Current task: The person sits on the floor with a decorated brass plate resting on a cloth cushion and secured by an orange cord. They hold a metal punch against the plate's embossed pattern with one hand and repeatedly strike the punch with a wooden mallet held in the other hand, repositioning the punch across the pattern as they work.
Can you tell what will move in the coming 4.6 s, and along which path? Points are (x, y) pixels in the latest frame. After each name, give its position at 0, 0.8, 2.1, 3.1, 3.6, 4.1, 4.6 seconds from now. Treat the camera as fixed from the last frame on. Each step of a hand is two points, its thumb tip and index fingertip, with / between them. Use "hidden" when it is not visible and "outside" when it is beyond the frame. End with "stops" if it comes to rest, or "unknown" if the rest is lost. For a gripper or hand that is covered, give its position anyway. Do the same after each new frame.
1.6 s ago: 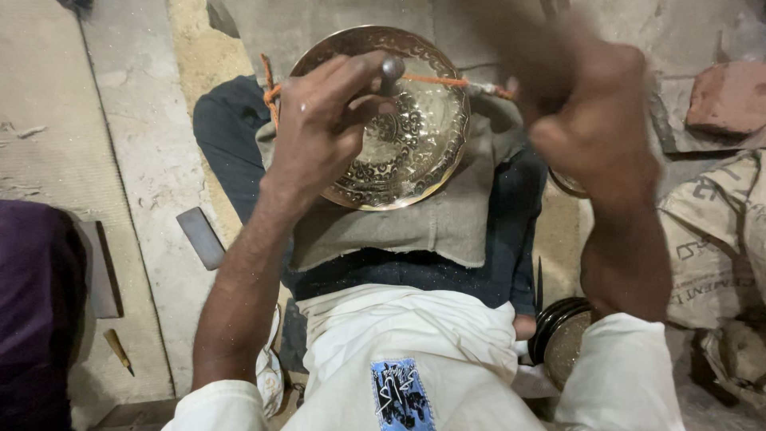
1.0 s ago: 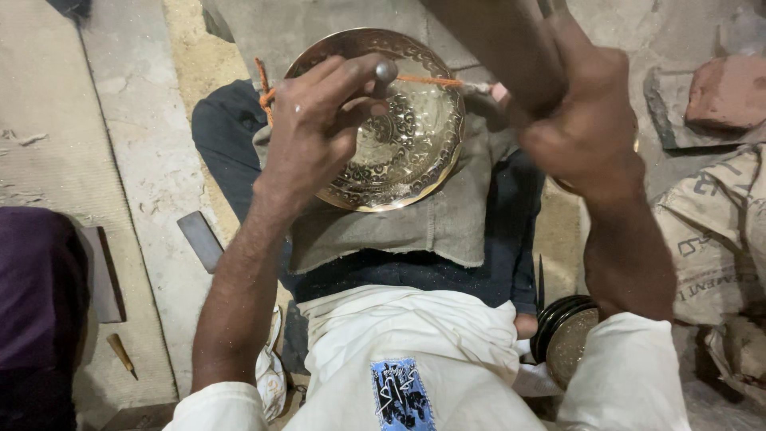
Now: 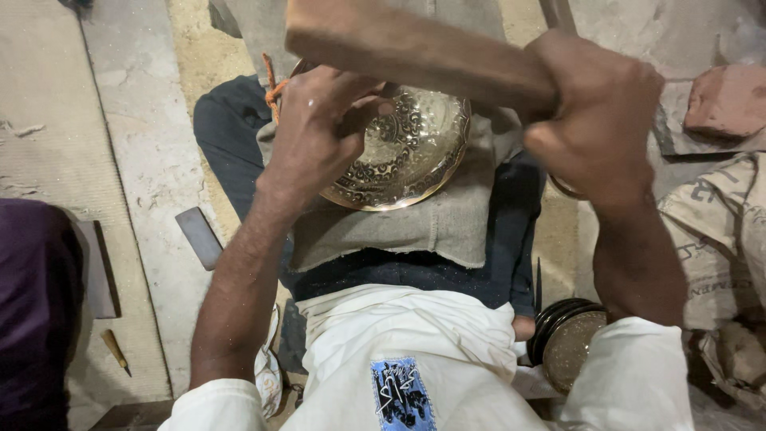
wooden mallet: (431, 54) (480, 33) (422, 61) (395, 35) (576, 31) (543, 23) (526, 48)
metal punch: (385, 92) (397, 80) (363, 70) (385, 83) (391, 76) stops
left hand: (389, 98)/(397, 70) (387, 103)/(397, 71) (369, 93)/(370, 65) (385, 95)/(382, 73) (389, 97)/(391, 67) (391, 98)/(393, 65) (386, 99)/(391, 75)
right hand: (510, 95)/(511, 75) (517, 81)/(529, 74) (472, 138)/(473, 96) (526, 76)/(509, 12) (522, 67)/outside (508, 70)/(519, 57) (510, 89)/(529, 67)

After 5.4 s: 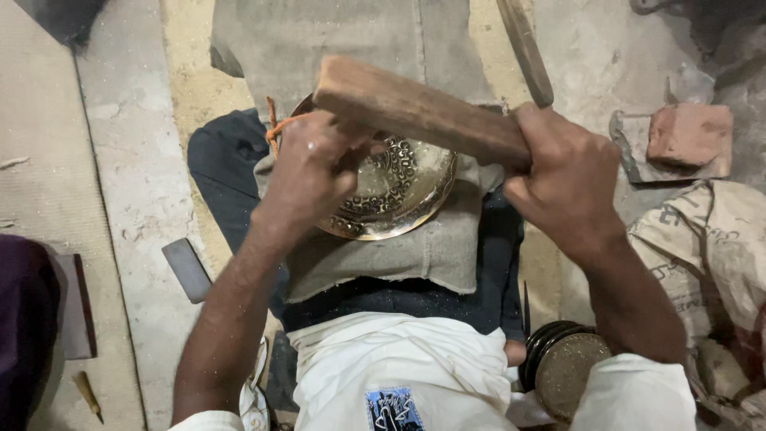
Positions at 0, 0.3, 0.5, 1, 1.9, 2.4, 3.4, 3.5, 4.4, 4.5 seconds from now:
wooden mallet: (431, 115) (437, 92) (426, 68) (499, 60) (446, 83) (448, 79) (456, 101) (462, 95) (423, 106) (512, 74)
left hand: (365, 147)/(382, 132) (385, 138)/(384, 129) (388, 140)/(386, 128) (387, 138)/(393, 117) (388, 140)/(395, 111) (388, 141)/(394, 106) (368, 138)/(388, 121) (380, 149)/(390, 124) (389, 149)/(395, 121) (390, 156)/(396, 122)
right hand: (527, 148)/(522, 133) (512, 125)/(520, 102) (499, 113)/(510, 89) (514, 104)/(517, 87) (541, 109)/(534, 92) (541, 113)/(533, 99) (532, 141)/(526, 120) (520, 142)/(524, 117) (521, 110)/(511, 92) (509, 114)/(526, 92)

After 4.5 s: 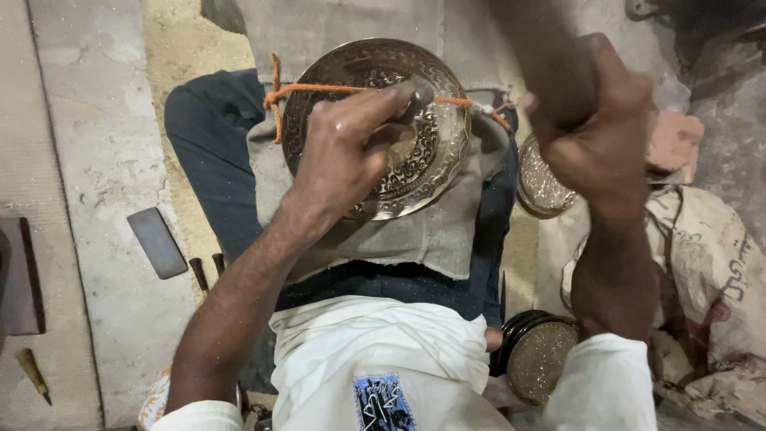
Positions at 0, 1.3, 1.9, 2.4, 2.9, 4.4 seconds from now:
wooden mallet: (545, 54) (481, 51) (592, 57) (501, 51) (497, 99) (527, 48)
metal punch: (416, 99) (416, 102) (416, 104) (416, 104) (414, 104) (395, 110)
left hand: (403, 131)/(415, 95) (399, 124)/(412, 96) (400, 124)/(415, 89) (401, 124)/(411, 95) (399, 130)/(410, 107) (388, 132)/(398, 106)
right hand: (536, 96)/(556, 75) (569, 110)/(555, 77) (562, 106)/(562, 106) (570, 129)/(556, 99) (573, 164)/(576, 140) (509, 137)/(515, 102)

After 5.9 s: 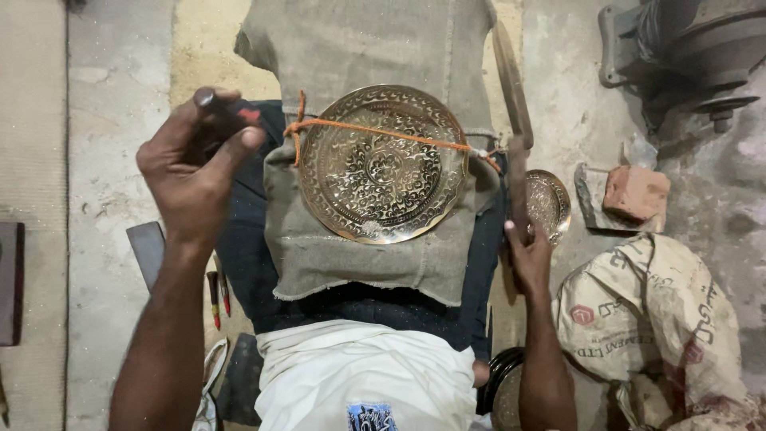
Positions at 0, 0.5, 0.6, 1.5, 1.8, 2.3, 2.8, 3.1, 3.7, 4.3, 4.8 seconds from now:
wooden mallet: (517, 192) (544, 243) (544, 243) (544, 243) hidden hidden hidden hidden hidden hidden hidden
metal punch: (225, 108) (291, 85) (286, 84) (204, 86) (180, 60) (190, 23) (170, 52) (182, 56) (286, 52) outside (279, 14)
engraved brass plate: (383, 164) (383, 164) (379, 154) (549, 210) (523, 196) stops
engraved brass plate: (527, 397) (527, 397) (527, 397) (527, 397) (527, 397) (527, 397) (527, 397) (527, 397) (523, 335) (292, 147) (281, 151)
orange cord: (389, 133) (411, 140) (418, 141) (410, 72) (374, 66) (322, 51) (314, 69) (317, 70) (341, 73) (293, 35) (312, 86)
left hand: (255, 129)/(233, 100) (306, 108)/(305, 61) (304, 103)/(302, 61) (243, 108)/(229, 80) (225, 91)/(206, 48) (161, 47)/(181, 10) (185, 84)/(181, 41) (198, 87)/(191, 37) (273, 84)/(285, 59) (252, 9)/outside (240, 43)/(281, 0)
right hand: (505, 218)/(521, 206) (467, 193)/(469, 183) (446, 181)/(455, 172) (610, 227)/(612, 220) (540, 289)/(546, 274) (509, 350)/(512, 331) (493, 346)/(502, 329) (495, 346)/(507, 330) (562, 331)/(550, 298) (352, 93)/(349, 73) (392, 41)/(392, 51)

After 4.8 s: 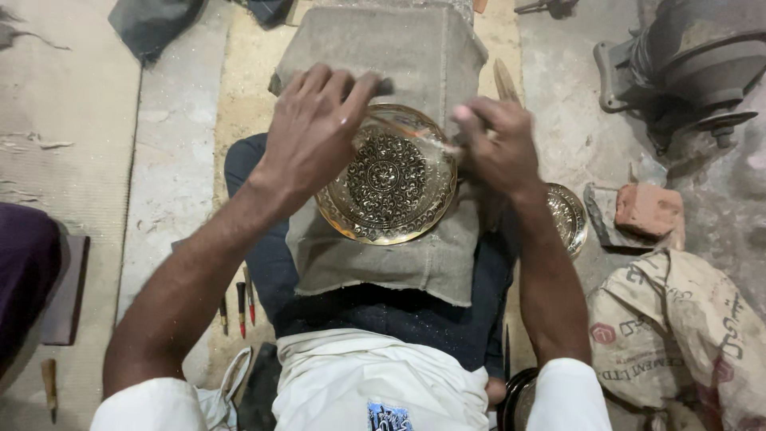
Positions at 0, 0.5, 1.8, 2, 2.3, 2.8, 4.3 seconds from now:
wooden mallet: hidden (533, 225) (489, 181) (457, 231) (473, 204) (431, 232) (407, 215)
metal punch: (378, 87) (343, 88) (290, 95) (266, 113) (269, 128) (288, 133) (287, 131)
orange cord: (407, 132) (412, 119) (385, 123) stops
left hand: (350, 106)/(381, 79) (356, 101)/(360, 67) (311, 118)/(305, 82) (292, 141)/(280, 112) (300, 158)/(287, 122) (315, 163)/(306, 126) (310, 161)/(301, 128)
right hand: (455, 101)/(452, 107) (489, 177)/(489, 167) (477, 231)/(496, 193) (486, 269)/(481, 225) (513, 266)/(513, 235) (468, 265)/(470, 220) (450, 259)/(455, 216)

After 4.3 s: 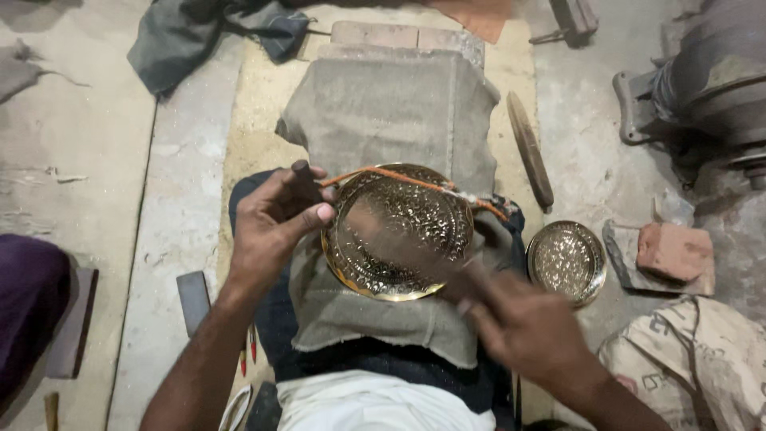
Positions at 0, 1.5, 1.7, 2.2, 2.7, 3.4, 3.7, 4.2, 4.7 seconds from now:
wooden mallet: (425, 257) (471, 268) (528, 264) (418, 293) (500, 286) (491, 295) (466, 305) (484, 253) (536, 291)
metal punch: (306, 182) (309, 176) (303, 177) (299, 178) (297, 179) (294, 183) (283, 188) (264, 185) (346, 230)
left hand: (328, 212)/(320, 178) (327, 206)/(320, 173) (325, 206)/(316, 171) (319, 205)/(308, 174) (317, 208)/(311, 178) (312, 207)/(308, 179) (305, 213)/(299, 184) (283, 211)/(273, 177) (361, 265)/(361, 225)
right hand: (469, 311)/(475, 264) (552, 342)/(532, 291) (585, 309)/(576, 256) (489, 331)/(478, 293) (525, 329)/(522, 275) (510, 344)/(510, 287) (499, 348)/(489, 302) (528, 323)/(531, 272) (564, 345)/(555, 302)

